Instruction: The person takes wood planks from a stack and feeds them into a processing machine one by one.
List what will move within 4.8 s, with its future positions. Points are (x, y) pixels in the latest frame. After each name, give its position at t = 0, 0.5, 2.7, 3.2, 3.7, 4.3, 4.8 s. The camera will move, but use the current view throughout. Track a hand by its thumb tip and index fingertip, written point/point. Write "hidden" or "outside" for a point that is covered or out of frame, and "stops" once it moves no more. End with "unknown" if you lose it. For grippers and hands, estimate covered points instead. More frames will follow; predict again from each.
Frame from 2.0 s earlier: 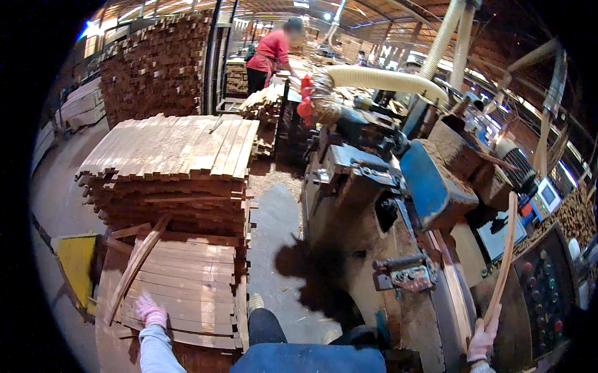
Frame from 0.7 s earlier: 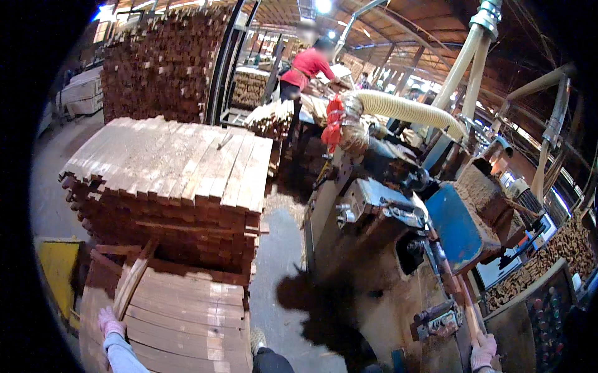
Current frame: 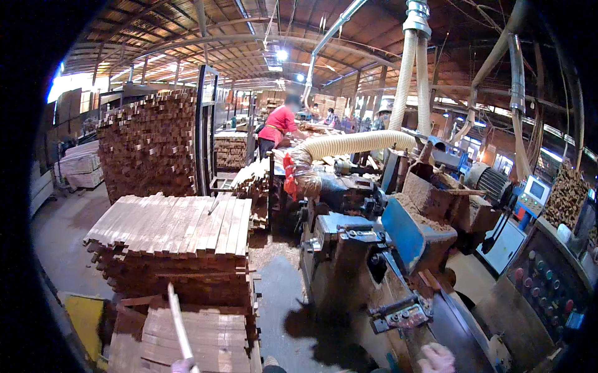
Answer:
pair of curved wooden planks: (179, 324) (388, 295) (460, 320) (460, 320) hidden hidden hidden
pair of curved wooden planks: outside outside (267, 361) (459, 353) (503, 287) (470, 338) (453, 317)
left hand: (193, 359)/(196, 364) (405, 369)/(393, 351) (271, 357)/(272, 357) (422, 369)/(415, 357) outside outside outside
right hand: (424, 362)/(424, 350) outside/(436, 367) (425, 347)/(427, 334) outside (488, 355)/(504, 336) outside (464, 333)/(467, 320)

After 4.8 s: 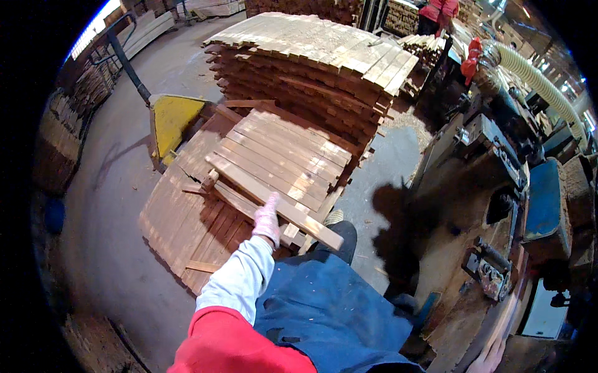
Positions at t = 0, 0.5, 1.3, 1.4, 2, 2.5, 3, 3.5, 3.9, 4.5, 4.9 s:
pair of curved wooden planks: (271, 200) (461, 257) (552, 311) (554, 303) (484, 359) (513, 308) (531, 278) hidden hidden hidden hidden
pair of curved wooden planks: (266, 181) (266, 181) (267, 191) (270, 191) (310, 198) (373, 209) (476, 362) (536, 350) (526, 313) (506, 326) (519, 321)
pair of curved wooden planks: hidden hidden hidden hidden hidden (272, 178) (272, 178) (272, 178) (264, 174) (300, 189) (472, 260)
left hand: (275, 195)/(275, 197) (462, 327)/(462, 313) (278, 192)/(281, 196) (275, 188)/(276, 190) (264, 178)/(267, 184) (379, 229)/(376, 219) (457, 322)/(458, 309) (296, 184)/(295, 186) (272, 170)/(267, 176) (302, 184)/(311, 183) (457, 289)/(451, 284)
right hand: (489, 346)/(502, 338) (436, 365)/(470, 341) (494, 364)/(509, 364) (502, 352)/(517, 351) outside (490, 327)/(505, 320) outside outside (466, 372)/(491, 368) (476, 358)/(490, 349) (439, 348)/(466, 332)

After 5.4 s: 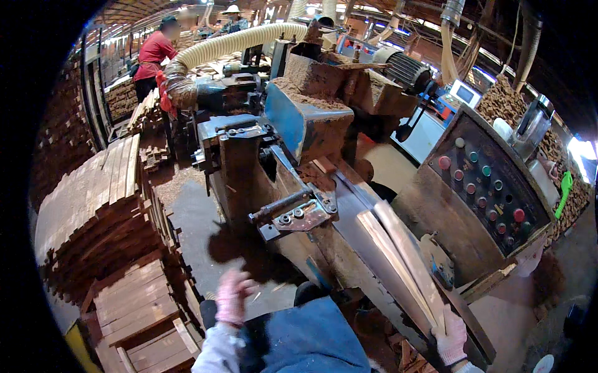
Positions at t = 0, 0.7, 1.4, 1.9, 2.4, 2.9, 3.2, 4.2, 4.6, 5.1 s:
pair of curved wooden planks: (412, 261) (377, 179) (362, 207) (346, 186) hidden hidden hidden hidden hidden hidden
pair of curved wooden planks: (143, 326) (148, 327) (154, 295) (360, 234) (415, 188) (383, 204) (402, 258) hidden hidden hidden
pair of curved wooden planks: (140, 317) (140, 317) (140, 317) (140, 317) (140, 317) (141, 321) (141, 320) (380, 245) (420, 216) (385, 183)
left hand: (237, 273)/(236, 276) (144, 319)/(150, 325) (172, 301)/(174, 295) (353, 283)/(351, 269) (190, 298)/(193, 304) (146, 313)/(153, 319) (159, 317)/(148, 314) (295, 273)/(289, 258) (157, 296)/(161, 301) (144, 302)/(151, 308)
right hand: (437, 331)/(451, 306) (403, 262)/(414, 238) (381, 235)/(378, 219) (403, 320)/(415, 287) (421, 271)/(436, 247) (416, 287)/(425, 263) (438, 320)/(440, 305) (423, 318)/(433, 292) (436, 288)/(446, 269) (407, 259)/(416, 239)

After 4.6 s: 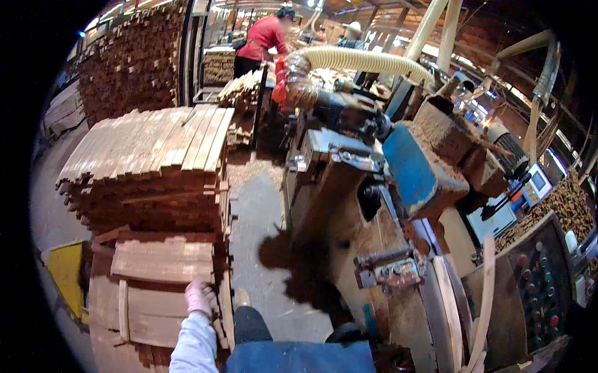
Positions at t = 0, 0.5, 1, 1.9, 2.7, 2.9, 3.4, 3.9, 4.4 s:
pair of curved wooden planks: (486, 303) (471, 265) (450, 307) (447, 245) hidden hidden hidden hidden hidden
pair of curved wooden planks: (161, 274) (165, 274) (179, 285) (468, 340) (476, 252) (458, 334) (448, 283) (427, 266) hidden
pair of curved wooden planks: (162, 266) (162, 266) (162, 266) (162, 266) (162, 266) (162, 266) (169, 266) (182, 272) (412, 279)
left hand: (198, 277)/(199, 283) (175, 271)/(178, 278) (195, 292)/(200, 290) (414, 333)/(413, 317) (292, 305)/(293, 302) (215, 282)/(216, 290) (182, 262)/(185, 270) (209, 277)/(211, 280) (426, 352)/(421, 331)
right hand: (467, 368)/(482, 354) (458, 337)/(473, 321) (457, 366)/(465, 353) outside (452, 329)/(472, 311) outside (459, 329)/(462, 316) (437, 290)/(440, 281) (431, 367)/(450, 344)

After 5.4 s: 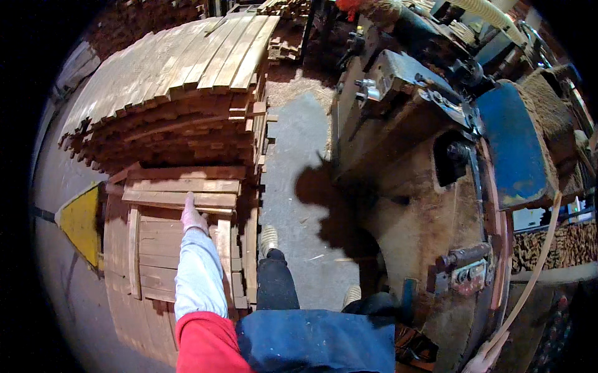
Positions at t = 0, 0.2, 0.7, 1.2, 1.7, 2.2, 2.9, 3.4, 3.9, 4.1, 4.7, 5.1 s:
pair of curved wooden planks: (535, 275) (479, 327) (505, 298) (516, 302) hidden hidden hidden hidden hidden hidden hidden hidden
pair of curved wooden planks: (179, 199) (175, 218) (228, 301) (508, 372) (526, 321) (523, 285) (501, 267) hidden hidden hidden hidden hidden
pair of curved wooden planks: (182, 186) (182, 186) (182, 186) (182, 186) (182, 186) (182, 186) (184, 190) (249, 232) (480, 340) (503, 333) (546, 264) (480, 342)
pair of curved wooden planks: hidden hidden hidden hidden hidden hidden (181, 174) (181, 174) (181, 174) (181, 174) (186, 179) (191, 222)
left hand: (190, 193)/(191, 197) (180, 212)/(189, 211) (258, 287)/(251, 264) (455, 372)/(460, 351) (292, 324)/(285, 306) (319, 299)/(318, 291) (195, 184)/(195, 192) (316, 263)/(312, 257) (305, 234)/(299, 222) (227, 196)/(232, 196) (189, 179)/(193, 182) (208, 229)/(218, 229)
right hand: (489, 343)/(507, 331) outside (489, 327)/(499, 317) outside (472, 368)/(491, 362) (489, 335)/(501, 325) (495, 319)/(503, 308) (392, 336)/(406, 312) outside outside (493, 330)/(513, 322) outside

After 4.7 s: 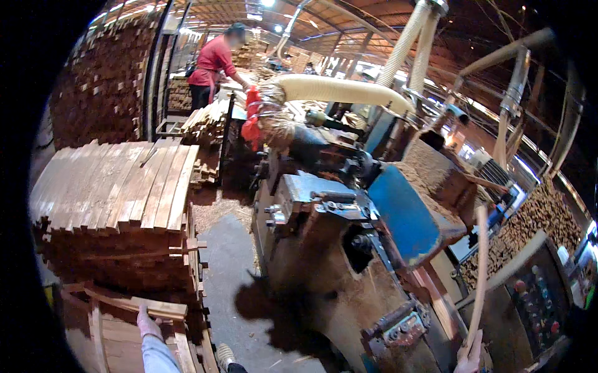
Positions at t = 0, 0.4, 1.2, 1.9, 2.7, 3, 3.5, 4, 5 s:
pair of curved wooden planks: (480, 277) (456, 363) (457, 331) hidden hidden hidden hidden hidden hidden
pair of curved wooden planks: (136, 304) (153, 344) (443, 338) (501, 267) (471, 310) (457, 325) hidden hidden hidden
pair of curved wooden planks: (187, 365) (187, 365) (187, 365) (181, 353) (186, 365) (239, 339) (452, 330) (485, 332) (453, 339)
pair of curved wooden planks: (97, 336) (97, 336) (97, 336) (97, 336) (97, 336) (97, 336) (97, 336) (97, 336) (110, 346)
left hand: (139, 304)/(143, 306) (169, 350)/(178, 350) outside/(441, 372) outside outside outside outside outside/(135, 372) outside
right hand: (464, 348)/(479, 331) outside outside/(467, 371) (474, 330)/(485, 317) unknown

